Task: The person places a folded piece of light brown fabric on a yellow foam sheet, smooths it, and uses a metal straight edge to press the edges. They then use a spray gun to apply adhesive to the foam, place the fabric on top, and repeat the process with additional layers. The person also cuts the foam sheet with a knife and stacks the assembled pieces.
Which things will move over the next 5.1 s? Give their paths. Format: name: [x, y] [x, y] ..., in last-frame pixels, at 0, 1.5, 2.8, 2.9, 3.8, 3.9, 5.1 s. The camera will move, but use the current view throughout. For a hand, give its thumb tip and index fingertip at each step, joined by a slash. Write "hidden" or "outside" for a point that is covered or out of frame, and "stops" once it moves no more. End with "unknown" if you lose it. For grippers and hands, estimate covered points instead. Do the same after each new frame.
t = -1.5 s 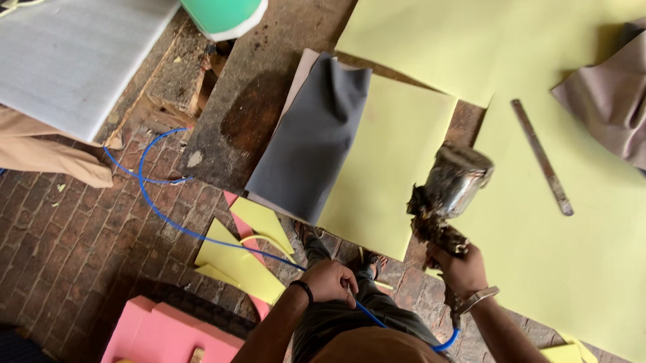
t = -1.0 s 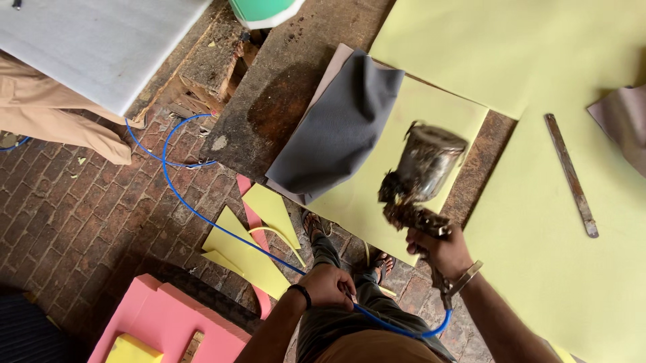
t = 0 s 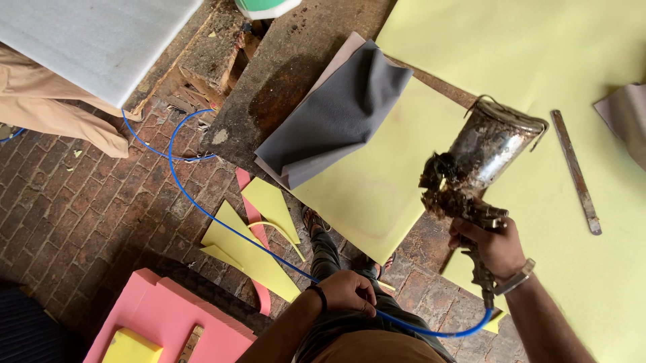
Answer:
metal spray gun: [469, 176] [432, 170] [524, 130] [513, 121] [266, 14] stops
blue air hose: [212, 217] [211, 224] [204, 220] [197, 214] [147, 166] [145, 164] [197, 139]
light brown fabric square with gray backing: [335, 113] [335, 113] [335, 113] [335, 113] [335, 113] [335, 113] [333, 131]
small yellow foam square: [384, 166] [384, 166] [384, 166] [384, 166] [384, 166] [384, 166] [397, 164]
left hand: [371, 314]/[369, 306] [362, 307]/[360, 298] [356, 269]/[352, 264] [344, 260]/[340, 255] [193, 155]/[194, 157] [194, 153]/[195, 154] [294, 139]/[287, 132]
right hand: [459, 220]/[459, 216] [426, 218]/[426, 198] [482, 169]/[488, 155] [472, 162]/[480, 147] [251, 53]/[280, 32] [250, 57]/[281, 34] [442, 185]/[446, 195]

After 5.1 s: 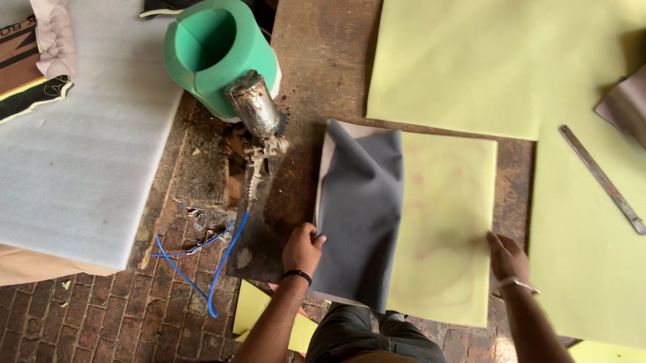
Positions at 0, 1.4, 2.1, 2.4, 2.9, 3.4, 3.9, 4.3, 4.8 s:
light brown fabric square with gray backing: [358, 212] [386, 212] [374, 216] [383, 212] [395, 209] [399, 204] stops
small yellow foam square: [439, 227] [454, 160] [454, 160] [454, 160] [454, 160] hidden hidden hidden hidden
left hand: [323, 235]/[312, 229] [415, 249]/[401, 228] [484, 314]/[494, 278] [416, 241]/[403, 216] [448, 172]/[439, 173] [409, 150]/[400, 127] [365, 135]/[344, 108] [363, 139]/[343, 111] [434, 285]/[422, 246]
right hand: [490, 234]/[493, 239] [490, 297]/[499, 280] [494, 293]/[502, 286] [472, 281]/[475, 273] [415, 194]/[398, 181] [430, 155]/[446, 124] [445, 138]/[483, 116] [441, 246]/[479, 225] [440, 285]/[477, 264]

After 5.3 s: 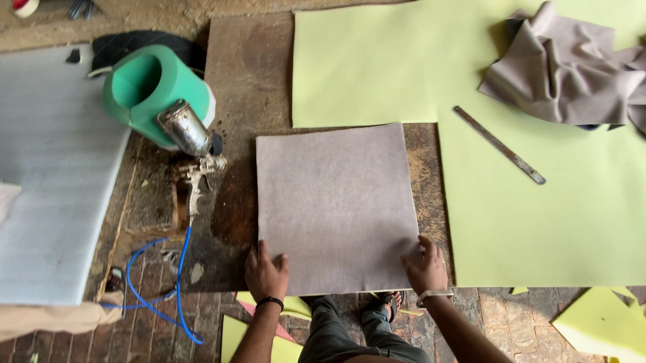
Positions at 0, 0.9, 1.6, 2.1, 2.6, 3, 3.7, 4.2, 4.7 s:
light brown fabric square with gray backing: [338, 207] [509, 210] [578, 260] outside outside outside outside hidden hidden
small yellow foam square: hidden [427, 154] [533, 177] outside outside hidden hidden hidden hidden
large yellow foam sheet: [515, 161] [515, 161] [515, 161] [515, 161] [515, 161] [515, 161] [515, 161] [515, 161] [565, 163]
left hand: [283, 253]/[257, 239] [422, 192]/[407, 197] [481, 231]/[464, 223] outside outside outside [418, 273]/[413, 264] [373, 236]/[375, 233] [335, 214]/[329, 210]
right hand: [402, 258]/[422, 237] [555, 310]/[558, 307] outside outside outside outside outside [537, 304]/[547, 307] [534, 272]/[530, 272]

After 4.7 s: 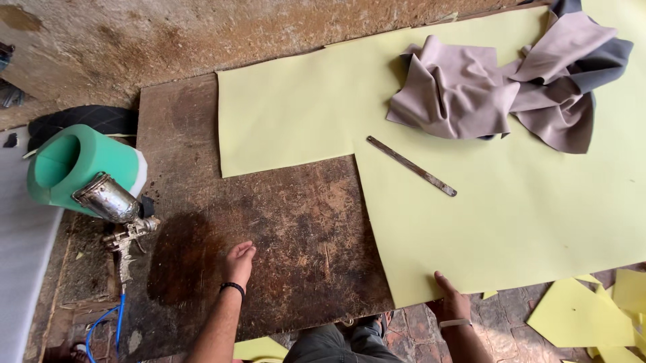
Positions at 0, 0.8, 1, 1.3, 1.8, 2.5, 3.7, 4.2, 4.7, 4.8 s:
large yellow foam sheet: [464, 166] [433, 158] [420, 156] [427, 182] [385, 124] stops
light brown fabric square with gray backing: [452, 91] [452, 91] [452, 91] [452, 91] [440, 105] [351, 102] [255, 122] [272, 145] [280, 156] [284, 161]
left hand: [253, 245]/[250, 241] [246, 153]/[237, 151] [236, 178]/[231, 179] [233, 223]/[224, 224] [258, 211]/[252, 207] [298, 137]/[322, 146] [177, 114]/[186, 115] [215, 196]/[218, 202] [219, 208]/[221, 211] [225, 213]/[224, 217]
right hand: [441, 277]/[442, 277] [447, 284]/[460, 298] [466, 287]/[489, 302] [477, 259]/[507, 270] [462, 137]/[459, 139] [313, 139]/[313, 144] [327, 101]/[324, 106] [356, 153]/[355, 154] [364, 171]/[365, 172] [363, 179]/[364, 179]

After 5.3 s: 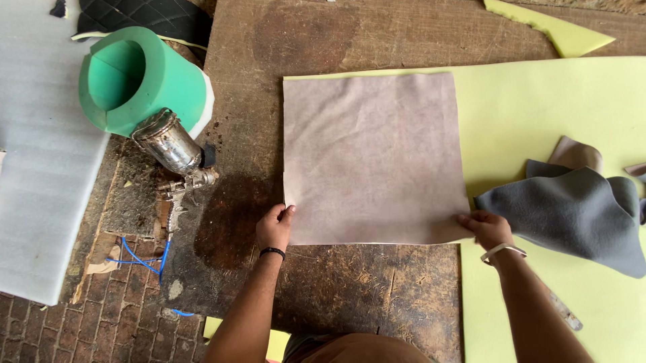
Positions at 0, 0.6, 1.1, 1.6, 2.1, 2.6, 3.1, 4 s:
light brown fabric square with gray backing: [373, 161] [369, 149] stops
crumpled gray and brown fabric: [570, 207] [570, 207] [570, 207] [570, 207] [576, 208] [579, 218] stops
long flat metal blade: [562, 309] [562, 309] [562, 309] [562, 309] [562, 309] [545, 272] [493, 253] [461, 67]
left hand: [295, 209]/[287, 210] [297, 212]/[282, 204] [359, 160]/[353, 132] [343, 89]/[326, 65] [419, 184]/[414, 150] [448, 209]/[445, 174] [428, 180]/[418, 148] [429, 178]/[418, 145]
right hand: [457, 219]/[460, 220] [458, 216]/[475, 210] [377, 172]/[384, 143] [399, 91]/[421, 65] [473, 197]/[487, 178] [534, 297]/[559, 283] [492, 306]/[495, 305] [456, 127]/[460, 108]

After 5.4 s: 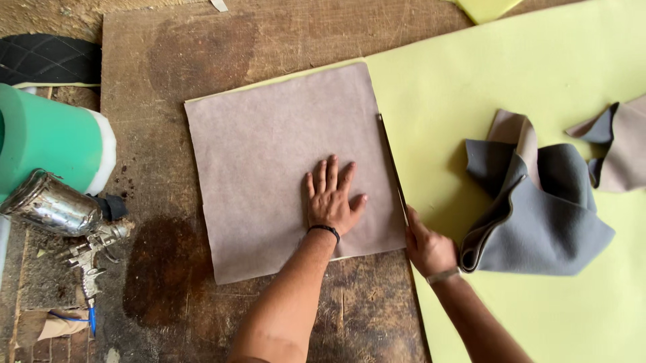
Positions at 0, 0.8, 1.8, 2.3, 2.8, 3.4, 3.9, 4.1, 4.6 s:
light brown fabric square with gray backing: [296, 171] [294, 178] [281, 214] [281, 234] [266, 250] [265, 254] [253, 253] stops
long flat metal blade: [394, 171] [438, 285] [374, 273] [382, 287] [338, 182] [372, 236] [359, 228] [318, 197] [318, 164]
small yellow foam square: hidden hidden [293, 129] [313, 155] [277, 158] [336, 209] [334, 232] [339, 255] [339, 255]
left hand: [364, 196]/[350, 161] [337, 269]/[337, 240] [282, 306]/[288, 298] [254, 327]/[260, 328] [217, 324]/[197, 315] [191, 294]/[180, 288] [293, 224]/[278, 194] [316, 184]/[305, 159] [316, 173]/[304, 145]
right hand: [409, 229]/[408, 206] [439, 354]/[446, 328] [374, 323]/[374, 323] [387, 343]/[387, 341] [361, 222]/[371, 205] [388, 278]/[389, 275] [369, 287]/[368, 269] [349, 256]/[349, 237] [341, 213]/[341, 195]

